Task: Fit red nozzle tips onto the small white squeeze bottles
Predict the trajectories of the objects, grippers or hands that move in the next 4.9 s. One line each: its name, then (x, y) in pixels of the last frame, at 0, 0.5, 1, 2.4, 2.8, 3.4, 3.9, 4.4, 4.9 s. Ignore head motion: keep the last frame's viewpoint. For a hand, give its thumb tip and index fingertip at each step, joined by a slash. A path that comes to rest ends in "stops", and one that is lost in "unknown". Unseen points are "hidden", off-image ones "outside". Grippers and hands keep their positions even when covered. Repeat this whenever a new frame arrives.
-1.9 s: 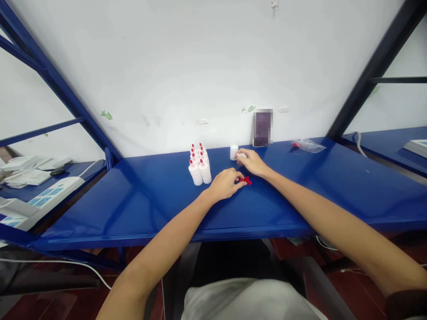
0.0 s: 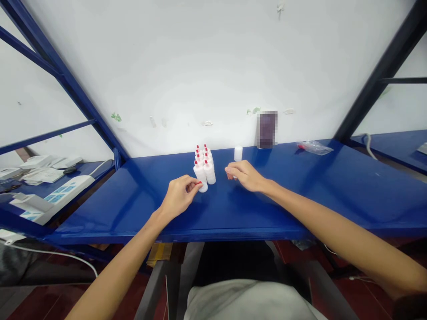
left hand: (202, 185)/(201, 187) (202, 185)/(201, 183) (220, 187)/(224, 185) (205, 180)/(204, 178) (222, 186)/(227, 185) (225, 184)/(228, 181) (202, 178)/(205, 178) (221, 185)/(220, 180) (225, 190)/(230, 184)
right hand: (223, 169)/(232, 181) (219, 172)/(224, 190) (219, 186)/(224, 189) (221, 176)/(218, 175) (223, 187)/(216, 177) (225, 183)/(218, 177) (223, 182)/(219, 183) (224, 177)/(228, 187) (223, 187)/(219, 186)

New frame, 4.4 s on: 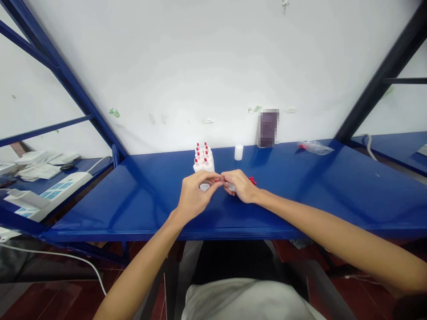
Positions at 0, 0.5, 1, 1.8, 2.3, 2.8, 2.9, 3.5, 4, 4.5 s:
white nozzle cap: hidden hidden hidden (253, 145) (251, 154) (245, 148) (245, 152) (233, 167) (232, 169) (217, 169)
red nozzle tip: hidden hidden hidden hidden hidden hidden (247, 179) (229, 170) (211, 164) (194, 158)
left hand: (222, 184)/(220, 179) (225, 188)/(231, 183) (206, 169)/(203, 169) (203, 172)/(204, 170) (245, 190)/(244, 189) (250, 182)/(247, 180) (247, 180)/(245, 179) (229, 173)/(231, 170) (229, 175)/(232, 172) (195, 159)/(194, 161)
right hand: (225, 176)/(228, 186) (224, 185)/(219, 184) (221, 173)/(217, 175) (243, 146)/(240, 147) (250, 141)/(246, 154) (240, 149)/(239, 150) (237, 152)/(237, 153) (232, 176)/(227, 170) (225, 173)/(225, 174) (247, 141)/(249, 139)

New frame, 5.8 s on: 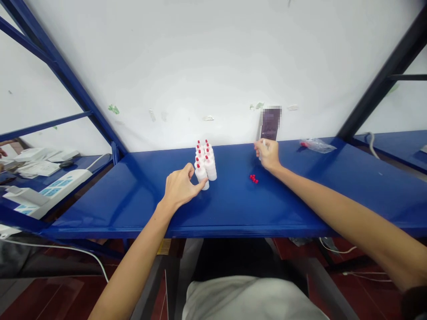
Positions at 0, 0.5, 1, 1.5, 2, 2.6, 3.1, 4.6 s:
small white squeeze bottle: (262, 149) (256, 159) (256, 157) (259, 152) (255, 155) (254, 161) (251, 165) (215, 187)
left hand: (205, 178)/(190, 178) (230, 206)/(222, 204) (254, 174)/(251, 176) (253, 180)/(262, 173) (255, 182)/(261, 184) (249, 172)/(253, 172) (246, 164)/(248, 161) (212, 187)/(216, 177)
right hand: (252, 143)/(255, 150) (250, 153)/(248, 154) (251, 151)/(250, 156) (252, 152)/(252, 157) (250, 153)/(249, 158) (250, 161)/(249, 165) (245, 161)/(252, 169) (230, 176)/(237, 184)

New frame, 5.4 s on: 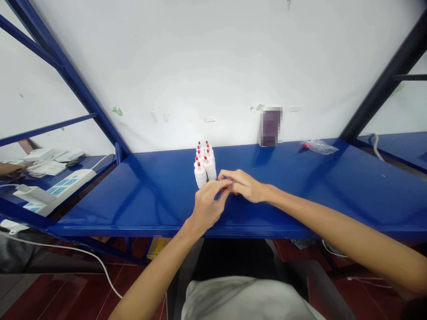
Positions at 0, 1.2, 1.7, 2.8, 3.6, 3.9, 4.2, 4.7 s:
left hand: (228, 189)/(233, 185) (231, 183)/(238, 178) (231, 184)/(236, 181) (217, 175)/(222, 168) (238, 183)/(241, 179) (235, 187)/(241, 184) (234, 182)/(235, 178) (214, 165)/(212, 165)
right hand: (227, 187)/(224, 188) (232, 185)/(223, 176) (229, 184)/(222, 177) (236, 170)/(229, 166) (234, 184)/(225, 172) (227, 183)/(223, 176) (231, 180)/(227, 169) (238, 169)/(231, 163)

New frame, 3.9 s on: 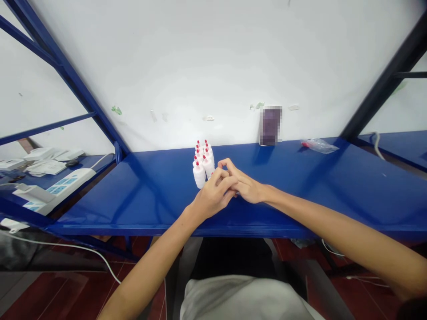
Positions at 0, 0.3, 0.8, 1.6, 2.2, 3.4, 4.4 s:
white nozzle cap: hidden hidden hidden (240, 158) (237, 165) (224, 186) (217, 182)
red nozzle tip: (229, 181) (229, 181) (229, 181) hidden hidden (218, 194) (218, 190)
left hand: (233, 187)/(238, 184) (232, 182)/(232, 178) (212, 165)/(210, 165) (227, 191)/(233, 188) (224, 191)/(225, 191) (217, 198)/(219, 194) (219, 191)/(221, 194)
right hand: (225, 182)/(221, 175) (228, 180)/(225, 169) (236, 169)/(230, 162) (236, 158)/(237, 164) (230, 171)/(237, 169) (222, 197)/(216, 192) (215, 196)/(205, 179)

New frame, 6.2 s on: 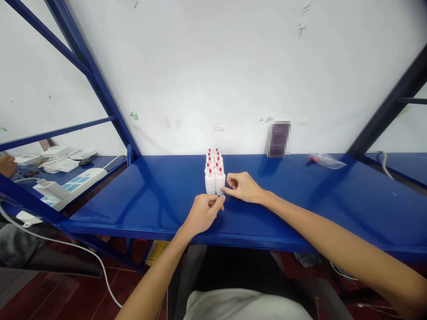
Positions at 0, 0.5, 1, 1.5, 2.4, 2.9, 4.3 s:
small white squeeze bottle: (220, 182) (220, 182) (220, 184) (220, 185) (217, 199) (212, 203) (220, 205)
white nozzle cap: (220, 174) (220, 174) (220, 176) (221, 179) (220, 195) (216, 196) (260, 170)
red nozzle tip: (220, 169) (220, 169) (220, 171) (221, 175) (223, 190) hidden (250, 182)
left hand: (225, 197)/(221, 213) (226, 200)/(220, 217) (224, 203)/(226, 213) (209, 190)/(209, 203) (226, 199)/(227, 197) (218, 190)/(219, 200) (225, 197)/(223, 212)
right hand: (223, 191)/(234, 189) (225, 184)/(232, 189) (220, 180)/(222, 177) (221, 184)/(220, 174) (223, 192)/(233, 200) (234, 162)/(243, 175) (262, 166)/(267, 173)

